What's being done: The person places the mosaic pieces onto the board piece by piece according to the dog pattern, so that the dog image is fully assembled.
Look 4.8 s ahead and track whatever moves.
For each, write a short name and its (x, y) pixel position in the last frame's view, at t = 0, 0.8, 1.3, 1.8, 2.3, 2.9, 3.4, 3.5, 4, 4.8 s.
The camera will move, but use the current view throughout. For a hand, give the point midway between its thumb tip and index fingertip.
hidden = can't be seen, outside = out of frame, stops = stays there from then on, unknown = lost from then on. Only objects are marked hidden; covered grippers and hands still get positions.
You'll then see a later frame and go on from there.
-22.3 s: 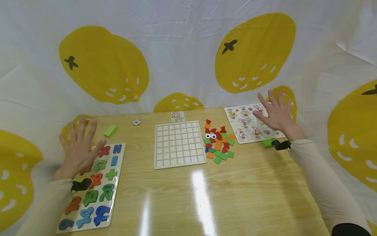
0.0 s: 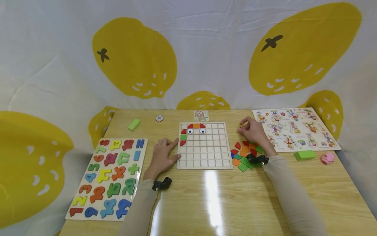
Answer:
red triangle tile: (240, 127) (201, 125) (197, 129) stops
red quarter-circle tile: (250, 136) (250, 136) (250, 136) (250, 136) (250, 136) (248, 135) (246, 134) (246, 133) (241, 132) (204, 136)
right hand: (240, 127) (200, 126) (195, 131) (195, 133) (197, 131) (248, 131) (246, 133) (246, 133) (242, 132) (205, 136)

